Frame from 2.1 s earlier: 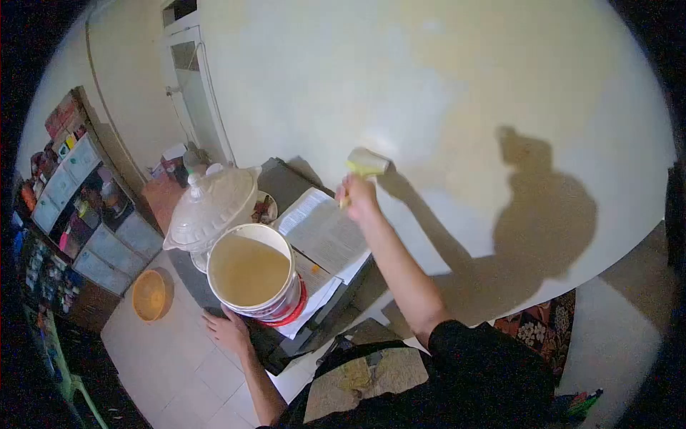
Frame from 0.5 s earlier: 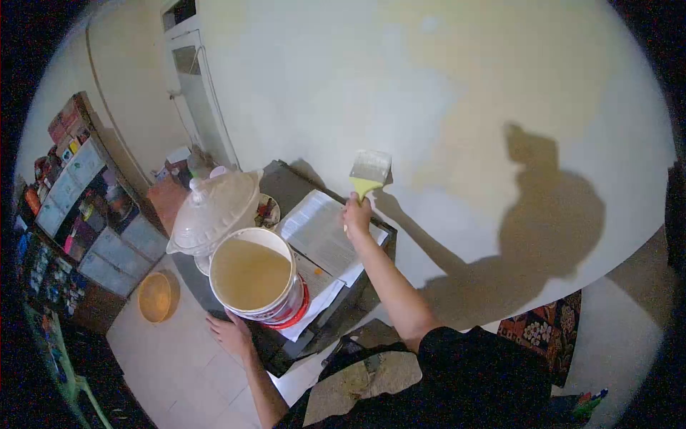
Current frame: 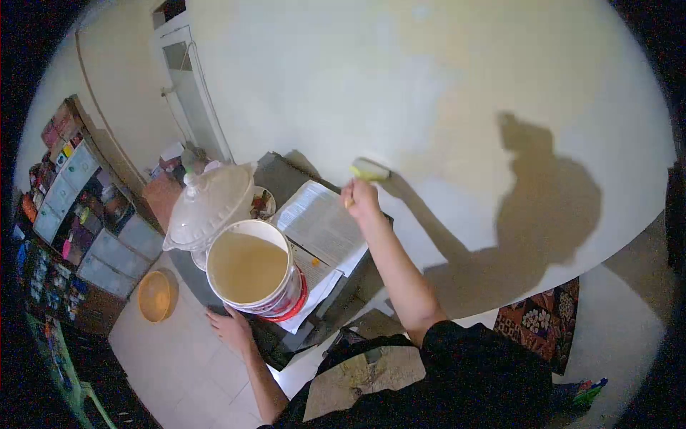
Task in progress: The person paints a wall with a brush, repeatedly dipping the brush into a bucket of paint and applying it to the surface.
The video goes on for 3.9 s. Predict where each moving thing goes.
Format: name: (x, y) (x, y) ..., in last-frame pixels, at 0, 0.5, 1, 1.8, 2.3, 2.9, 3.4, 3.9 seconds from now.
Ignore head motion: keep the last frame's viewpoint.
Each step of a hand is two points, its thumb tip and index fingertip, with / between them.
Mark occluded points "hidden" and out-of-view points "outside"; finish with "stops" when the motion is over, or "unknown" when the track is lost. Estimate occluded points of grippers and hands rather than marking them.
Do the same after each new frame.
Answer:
wide paintbrush with yellow-green handle: (368, 174) (357, 82) (356, 142) (343, 189) (335, 126) (342, 92) (339, 152) (333, 178)
right hand: (352, 178)/(352, 182) (333, 99)/(333, 106) (340, 154)/(341, 158) (333, 191)/(332, 196) (334, 126)/(331, 122) (331, 104)/(329, 105) (323, 165)/(325, 166) (321, 190)/(322, 191)

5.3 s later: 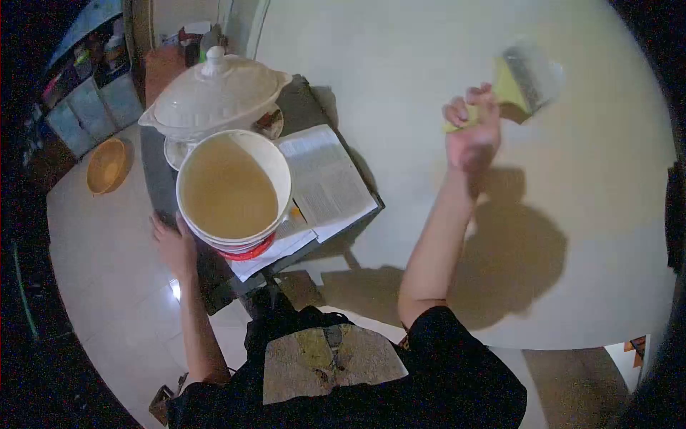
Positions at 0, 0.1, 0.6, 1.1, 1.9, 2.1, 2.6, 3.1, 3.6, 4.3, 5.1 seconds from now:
wide paintbrush with yellow-green handle: (508, 87) (471, 95) (397, 129) (380, 140) (392, 112) (408, 98) (524, 60) (396, 108) (368, 128) (347, 123) (509, 52)
right hand: (492, 93)/(485, 88) (447, 95)/(446, 96) (375, 131)/(374, 135) (364, 142)/(356, 149) (394, 117)/(394, 107) (412, 108)/(408, 94) (513, 69)/(505, 64) (372, 115)/(371, 117) (350, 134)/(349, 139) (336, 127)/(340, 130) (501, 67)/(491, 59)

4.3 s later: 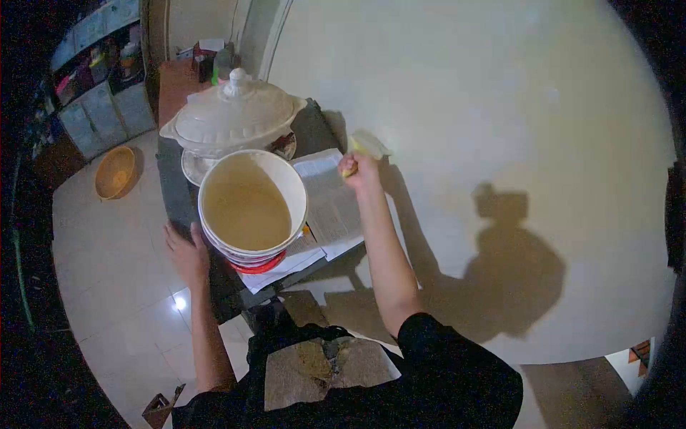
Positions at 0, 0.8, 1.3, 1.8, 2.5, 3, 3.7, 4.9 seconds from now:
wide paintbrush with yellow-green handle: (360, 150) (516, 99) (417, 157) (370, 215) (523, 185) (452, 188) (423, 236) hidden
right hand: (350, 153)/(354, 157) (507, 113)/(499, 105) (398, 162)/(395, 164) (359, 218)/(357, 220) (514, 200)/(507, 195) (437, 194)/(429, 194) (425, 255)/(418, 256) unknown

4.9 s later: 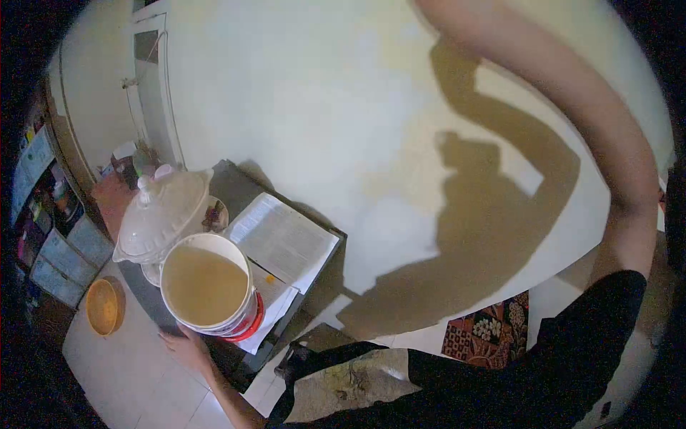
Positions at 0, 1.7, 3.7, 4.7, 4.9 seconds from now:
wide paintbrush with yellow-green handle: hidden hidden hidden (399, 193) (458, 122)

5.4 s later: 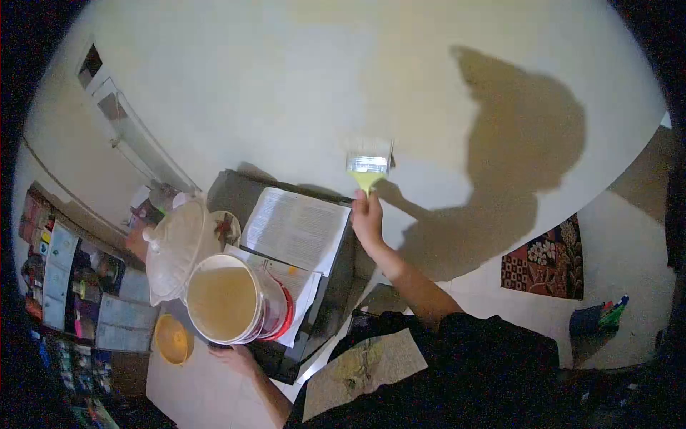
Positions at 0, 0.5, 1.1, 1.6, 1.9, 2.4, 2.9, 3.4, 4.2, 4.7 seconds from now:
wide paintbrush with yellow-green handle: (367, 176) (364, 192) (342, 110) (345, 166) (345, 199) (328, 152) (276, 156) (359, 120) (345, 208) (329, 139)
right hand: (359, 192)/(355, 194) (357, 198)/(350, 206) (320, 139)/(320, 144) (335, 184)/(335, 187) (336, 212)/(334, 218) (315, 167)/(313, 176) (264, 180)/(264, 181) (343, 141)/(343, 141) (337, 216)/(334, 224) (320, 149)/(318, 156)

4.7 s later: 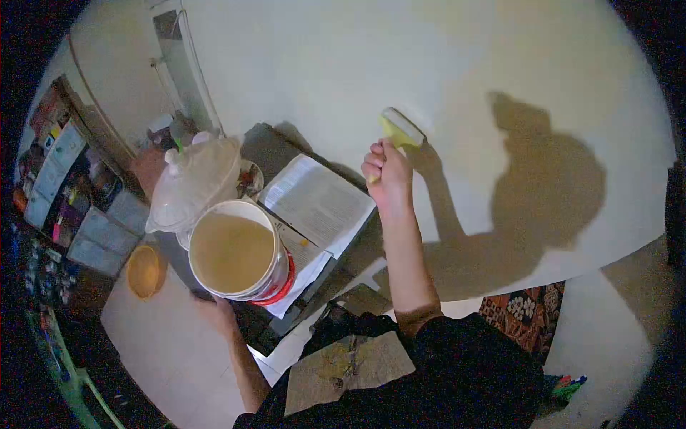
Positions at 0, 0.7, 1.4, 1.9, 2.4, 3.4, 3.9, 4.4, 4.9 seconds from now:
wide paintbrush with yellow-green handle: (398, 132) (392, 156) (400, 183) (474, 122) (403, 201) (417, 64) (378, 155) (423, 64) (422, 140)
right hand: (386, 138)/(382, 143) (377, 170)/(372, 176) (395, 188)/(389, 193) (461, 137)/(450, 139) (391, 210)/(385, 215) (396, 78)/(390, 83) (360, 164)/(356, 170) (424, 94)/(409, 99) (453, 146)/(457, 132)

